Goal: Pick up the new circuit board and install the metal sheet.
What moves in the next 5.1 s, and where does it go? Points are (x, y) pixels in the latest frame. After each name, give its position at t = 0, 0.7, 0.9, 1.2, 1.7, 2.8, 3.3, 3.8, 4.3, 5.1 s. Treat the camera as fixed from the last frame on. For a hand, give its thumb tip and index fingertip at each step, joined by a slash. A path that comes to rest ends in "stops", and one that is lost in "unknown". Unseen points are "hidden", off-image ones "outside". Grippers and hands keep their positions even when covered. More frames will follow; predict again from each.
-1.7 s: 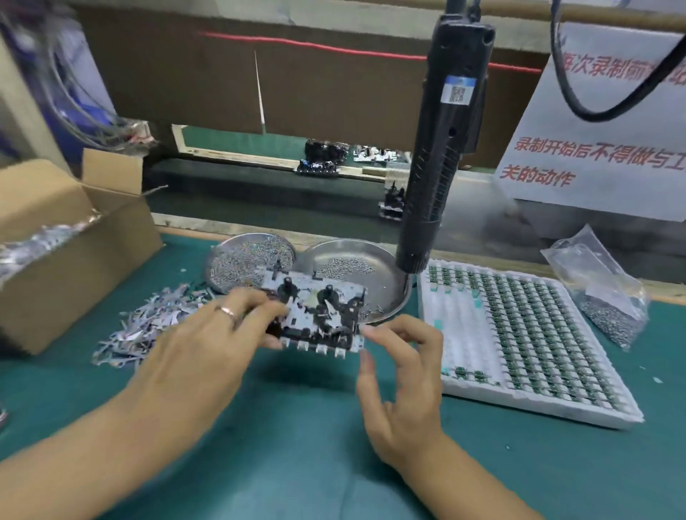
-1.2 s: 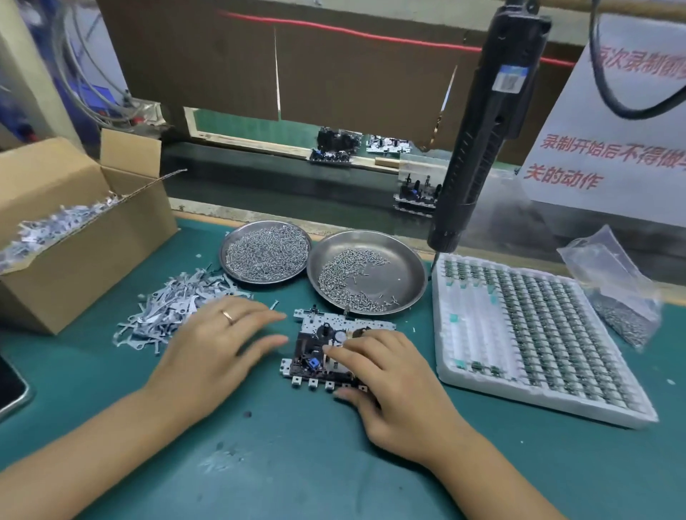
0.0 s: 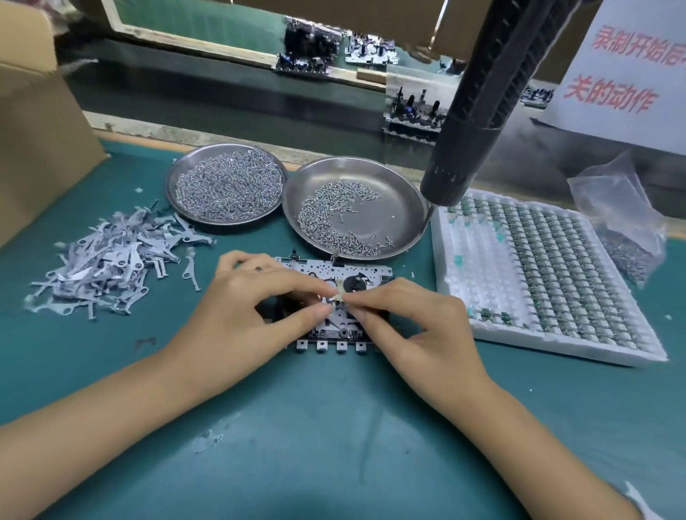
thin metal lever sheet: (337, 301) (337, 311) (364, 304) (365, 301) (367, 306) stops
left hand: (334, 313)/(344, 293) (331, 323)/(338, 295) (338, 323)/(343, 292) (247, 194)/(254, 180) (234, 183)/(235, 188) (284, 215)/(293, 222) (321, 243)/(320, 230) (338, 258)/(332, 249) (343, 262)/(338, 250) (342, 262)/(337, 251)
right hand: (356, 307)/(342, 296) (346, 318)/(338, 304) (370, 292)/(358, 280) (372, 290)/(359, 278) (369, 289)/(357, 280) (352, 235)/(352, 218) (358, 233)/(353, 230) (370, 226)/(372, 208) (353, 258)/(353, 233) (345, 256)/(348, 232)

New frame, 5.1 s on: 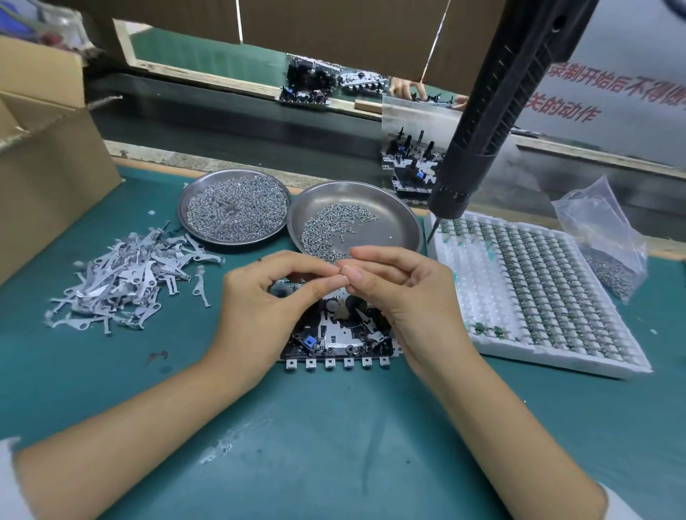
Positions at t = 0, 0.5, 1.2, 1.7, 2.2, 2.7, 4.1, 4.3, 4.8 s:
small green and silver component: hidden hidden (480, 326) (416, 282) (371, 295) (372, 294) (338, 336) (338, 344) (342, 340)
left hand: (344, 279)/(339, 268) (356, 291)/(361, 273) (341, 272)/(342, 258) (362, 296)/(370, 274) (367, 298)/(378, 279) (370, 302)/(373, 286) (340, 304)/(346, 297) (337, 351)/(350, 319) (341, 352)/(353, 320)
right hand: (347, 273)/(350, 251) (378, 289)/(366, 274) (484, 321)/(447, 296) (425, 287)/(417, 280) (379, 306)/(371, 282) (374, 303)/(368, 282) (344, 348)/(335, 341) stops

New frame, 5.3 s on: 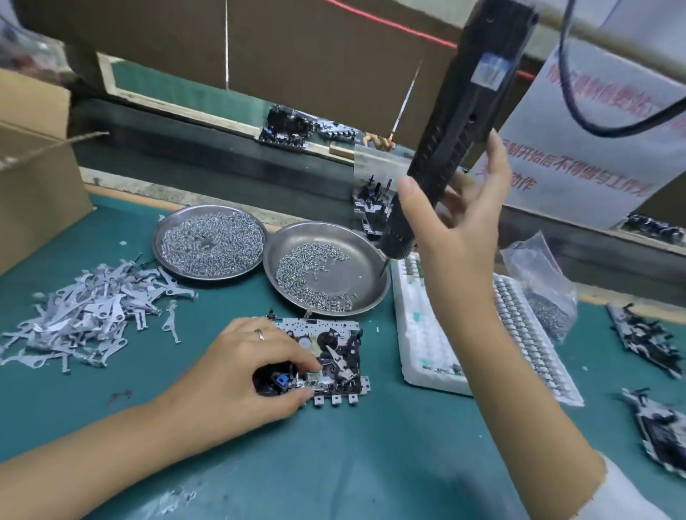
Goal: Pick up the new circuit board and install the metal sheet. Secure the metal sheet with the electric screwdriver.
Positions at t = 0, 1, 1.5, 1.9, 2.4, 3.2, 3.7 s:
black and silver mechanism board: (312, 360) (305, 361) (303, 360) (298, 362) (298, 362) (306, 364) (300, 369)
black electric screwdriver: (459, 127) (404, 234) (408, 237) (404, 235) (394, 232) (409, 224) (462, 156)
left hand: (319, 393)/(324, 371) (313, 391)/(317, 372) (313, 390)/(320, 369) (312, 388)/(314, 370) (310, 390)/(310, 376) (311, 389)/(321, 367) (278, 302)/(292, 295)
right hand: (402, 178)/(480, 134) (335, 262)/(364, 247) (336, 263)/(367, 250) (327, 262)/(359, 253) (317, 266)/(350, 245) (339, 261)/(365, 245) (337, 328)/(337, 313)

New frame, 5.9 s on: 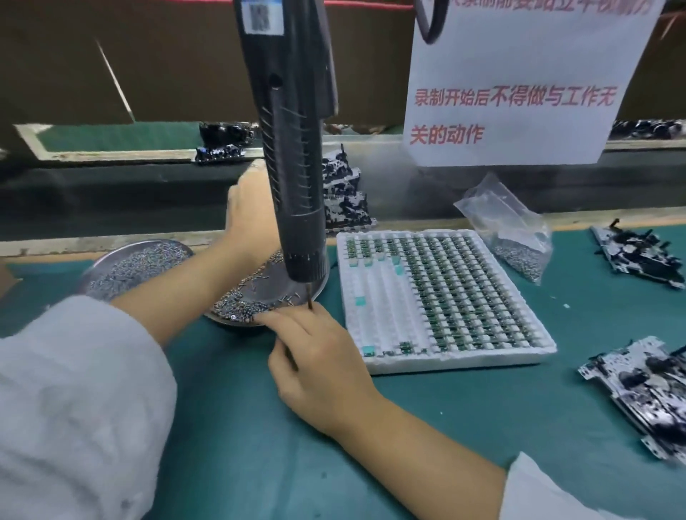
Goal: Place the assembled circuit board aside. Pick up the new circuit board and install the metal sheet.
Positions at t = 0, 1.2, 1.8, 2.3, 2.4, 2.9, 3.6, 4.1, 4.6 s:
thin metal lever sheet: hidden hidden (213, 355) (216, 381) (217, 383) (217, 390) (249, 370) stops
left hand: (268, 202)/(267, 188) (85, 341)/(111, 317) (218, 368)/(209, 353) (207, 389)/(212, 386) (222, 389)/(218, 384) (229, 395)/(216, 380) (231, 398)/(220, 383) (138, 301)/(144, 284) (138, 283)/(140, 283)
right hand: (284, 336)/(264, 311) (221, 423)/(214, 382) (246, 362)/(230, 350) (248, 372)/(233, 360) (247, 375)/(231, 363) (240, 393)/(236, 378) (252, 365)/(251, 373) (261, 344)/(260, 355) (256, 348)/(255, 362)

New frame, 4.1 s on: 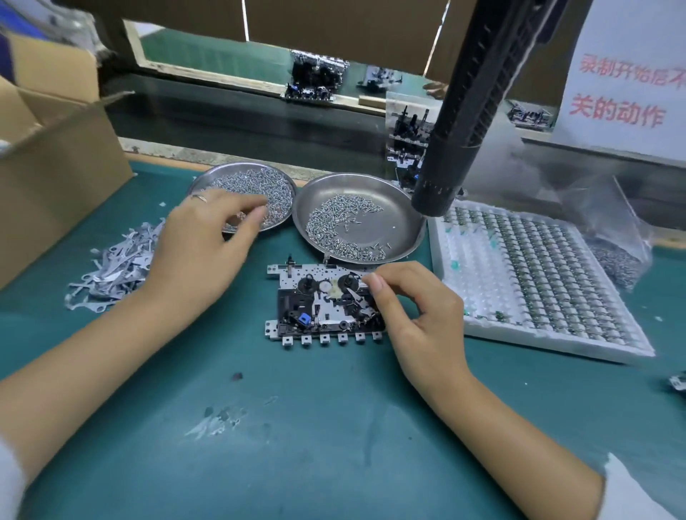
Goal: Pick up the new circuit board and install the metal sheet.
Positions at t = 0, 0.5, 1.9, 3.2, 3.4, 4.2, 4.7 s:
left hand: (262, 213)/(265, 200) (249, 199)/(248, 200) (321, 244)/(321, 228) (337, 254)/(331, 234) (339, 259)/(335, 236) (323, 242)/(332, 229) (327, 244)/(330, 231)
right hand: (373, 278)/(368, 289) (368, 281)/(362, 293) (362, 240)/(356, 241) (343, 254)/(344, 237) (344, 255)/(342, 237) (440, 246)/(433, 248) (478, 222)/(447, 211)

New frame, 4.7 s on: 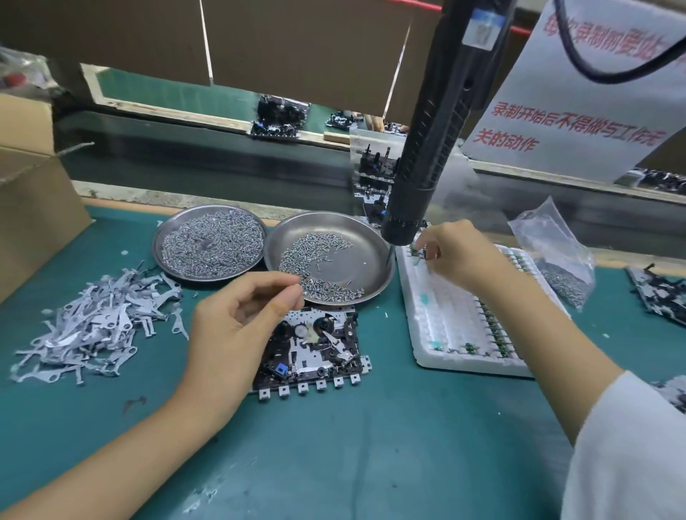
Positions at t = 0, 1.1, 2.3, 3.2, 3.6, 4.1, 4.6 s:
small green and silver component: (419, 249) (329, 310) (326, 316) (308, 360) stops
left hand: (298, 292)/(301, 279) (324, 315)/(326, 291) (331, 319)/(322, 285) (291, 311)/(306, 309) (306, 377)/(317, 339) (314, 376)/(320, 351) (316, 381)/(322, 355)
right hand: (442, 254)/(412, 244) (339, 319)/(332, 294) (331, 324)/(323, 306) (309, 367)/(303, 361) (313, 373)/(305, 358) (357, 314)/(350, 291) (381, 139)/(412, 130)

